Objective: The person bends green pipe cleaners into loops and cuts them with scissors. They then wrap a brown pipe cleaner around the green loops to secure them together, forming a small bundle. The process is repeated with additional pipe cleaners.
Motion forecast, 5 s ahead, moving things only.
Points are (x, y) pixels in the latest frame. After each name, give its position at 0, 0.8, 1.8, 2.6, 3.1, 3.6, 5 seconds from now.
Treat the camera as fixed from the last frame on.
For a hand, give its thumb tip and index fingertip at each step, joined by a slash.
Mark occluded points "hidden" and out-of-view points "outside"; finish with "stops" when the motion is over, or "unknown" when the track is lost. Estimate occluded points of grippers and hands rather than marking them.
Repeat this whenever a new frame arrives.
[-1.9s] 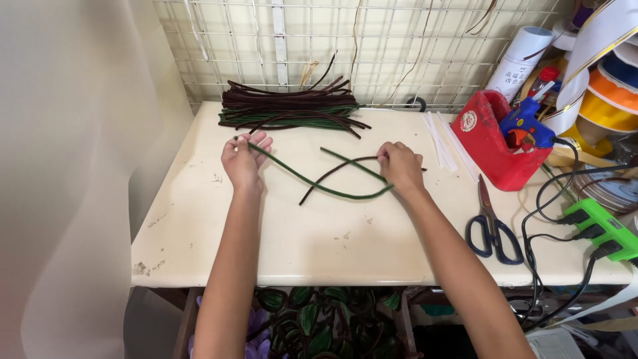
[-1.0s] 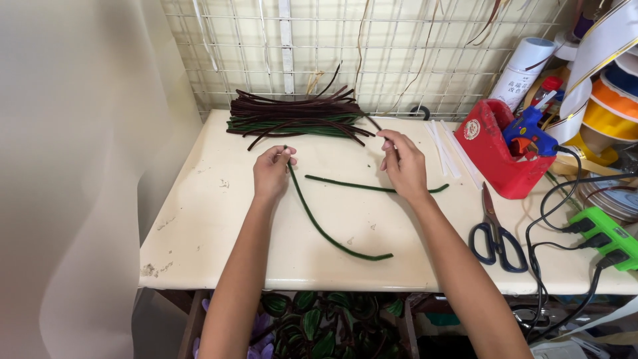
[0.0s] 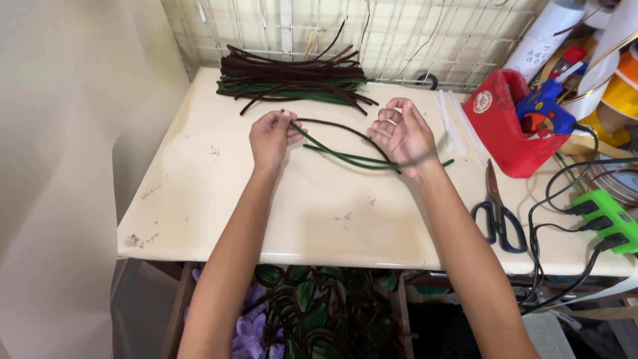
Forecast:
green pipe cleaner: (359, 165) (359, 138) (351, 182) (328, 132) (326, 126) (319, 127) (320, 147)
left hand: (286, 113)/(294, 117) (274, 110)/(281, 111) (343, 124)/(344, 113) (295, 98)/(299, 89) (290, 95)/(293, 88) (287, 95)/(290, 87) (306, 106)/(308, 105)
right hand: (409, 101)/(390, 106) (404, 109)/(388, 116) (353, 139)/(355, 159) (350, 140)/(344, 153) (357, 142)/(353, 141) (349, 157)/(348, 155) (328, 169)/(317, 165)

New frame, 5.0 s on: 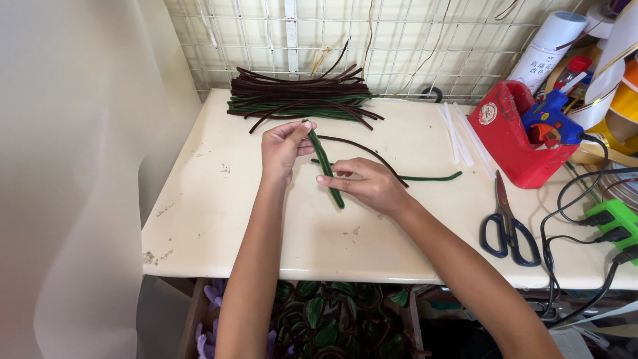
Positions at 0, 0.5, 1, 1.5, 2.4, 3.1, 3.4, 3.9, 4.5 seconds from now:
green pipe cleaner: (324, 164) (336, 149) (339, 151) (330, 153) (338, 161) (339, 160) (324, 163) (290, 167) (290, 167)
green pipe cleaner: (407, 178) (407, 178) (407, 178) (407, 178) (407, 178) (407, 178) (389, 176) (381, 150) (305, 146)
left hand: (310, 123)/(312, 122) (335, 135)/(338, 129) (342, 142)/(352, 139) (341, 140)/(347, 134) (347, 144)/(351, 137) (336, 137)/(338, 130) (322, 136)/(324, 134) (339, 141)/(335, 139) (241, 124)/(252, 118)
right hand: (332, 185)/(321, 181) (338, 165)/(337, 162) (342, 159)/(338, 162) (332, 161)/(342, 158) (336, 175)/(332, 188) (337, 173)/(334, 188) (345, 167)/(346, 165) (359, 145)/(358, 141) (392, 137)/(388, 139)

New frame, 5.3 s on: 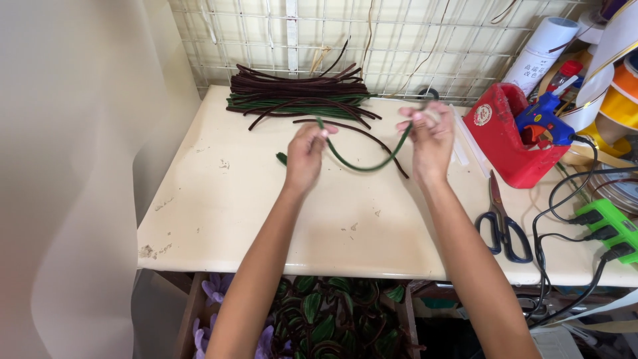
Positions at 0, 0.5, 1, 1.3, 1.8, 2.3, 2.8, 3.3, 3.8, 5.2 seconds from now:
green pipe cleaner: (365, 169) (358, 178) (359, 181) (340, 149) (326, 142) (326, 142) (326, 140) (326, 153) (332, 139) (329, 118)
scissors with dark blue handles: (497, 216) (497, 216) (497, 216) (497, 216) (497, 216) (497, 216) (497, 216) (498, 214) (387, 192) (387, 144)
left hand: (323, 131)/(334, 130) (344, 137)/(348, 135) (348, 140)/(348, 129) (318, 121)/(322, 114) (300, 111)/(304, 106) (303, 111)/(307, 106) (302, 113)/(303, 107) (307, 117)/(314, 117) (318, 123)/(325, 121) (284, 121)/(294, 120)
right hand: (417, 110)/(428, 101) (355, 140)/(357, 137) (347, 141)/(350, 139) (349, 149)/(347, 157) (353, 162)/(350, 161) (347, 172)/(349, 171) (347, 165)/(350, 156) (483, 231)/(509, 246) (372, 217)/(400, 203) (386, 160)/(402, 160)

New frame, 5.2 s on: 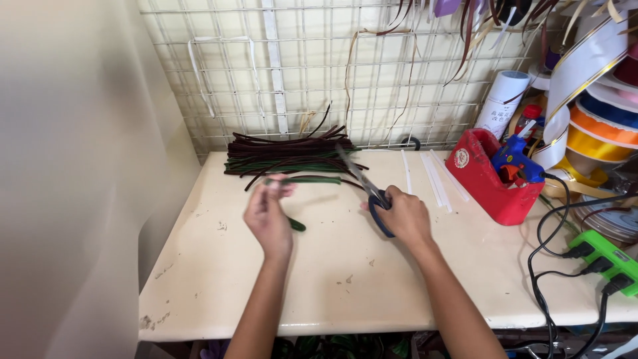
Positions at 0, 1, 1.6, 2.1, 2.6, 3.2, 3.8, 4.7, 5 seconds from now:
green pipe cleaner: (311, 179) (316, 194) (315, 191) (340, 171) (337, 185) (350, 195) (353, 209) (348, 219) (346, 215)
short green pipe cleaner piece: hidden hidden hidden (300, 204) (257, 249) (248, 237) stops
scissors with dark blue handles: (372, 193) (475, 265) stops
left hand: (273, 184)/(282, 182) (279, 182)/(282, 178) (284, 181)/(287, 179) (266, 175)/(268, 173) (258, 193)/(252, 189) (317, 193)/(322, 193) (343, 200)/(347, 201) (335, 194)/(337, 190) (331, 191)/(334, 186)
right hand: (374, 208)/(388, 207) (358, 221)/(365, 191) (361, 199)/(349, 191) (375, 191)/(370, 184) (376, 192)/(368, 190) (378, 180)/(377, 171) (348, 192)/(347, 187) (346, 197)/(344, 194) (357, 187)/(350, 183)

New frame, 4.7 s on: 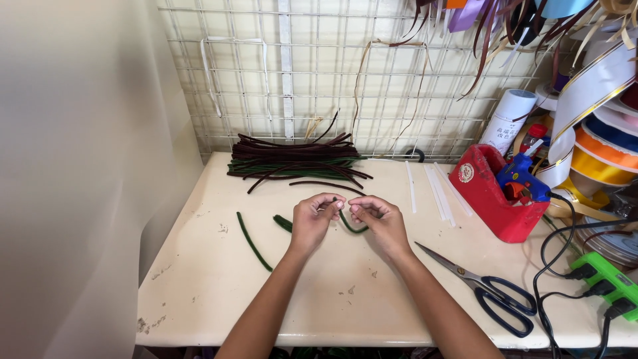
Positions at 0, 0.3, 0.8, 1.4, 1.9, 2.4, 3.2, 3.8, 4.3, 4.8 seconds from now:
green pipe cleaner: (353, 229) (351, 225) (351, 216) (350, 218) (352, 215) (351, 217) (354, 217) (348, 217) (348, 225) (349, 226)
right hand: (352, 207)/(351, 204) (363, 198)/(357, 193) (361, 200)/(354, 198) (351, 212)/(348, 215) (356, 208)/(353, 204) (354, 210)/(351, 206) (356, 208)/(355, 203) (351, 211)/(349, 205) stops

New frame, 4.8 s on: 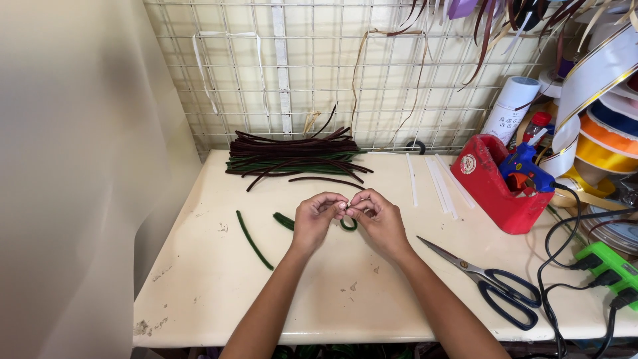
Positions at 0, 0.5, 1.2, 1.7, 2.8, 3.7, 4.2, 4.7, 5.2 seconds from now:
green pipe cleaner: (348, 221) (339, 201) (338, 202) (337, 202) (334, 203) (334, 211) stops
brown pipe cleaner: (351, 183) (351, 183) (351, 183) (351, 183) (351, 183) (334, 177) (334, 187) (315, 188) (318, 165)
left hand: (345, 204)/(346, 199) (323, 188)/(324, 183) (326, 188)/(326, 183) (328, 188)/(328, 184) (322, 195)/(320, 193) (296, 203)/(292, 195) (316, 189)/(319, 192) (339, 214)/(340, 213) (226, 192)/(193, 175)
right hand: (346, 210)/(352, 204) (354, 200)/(342, 203) (352, 206)/(348, 208) (347, 207)/(338, 208) (346, 210)/(342, 213) (384, 217)/(383, 214) (358, 217)/(351, 205) (352, 226)/(346, 212) (364, 204)/(364, 195)

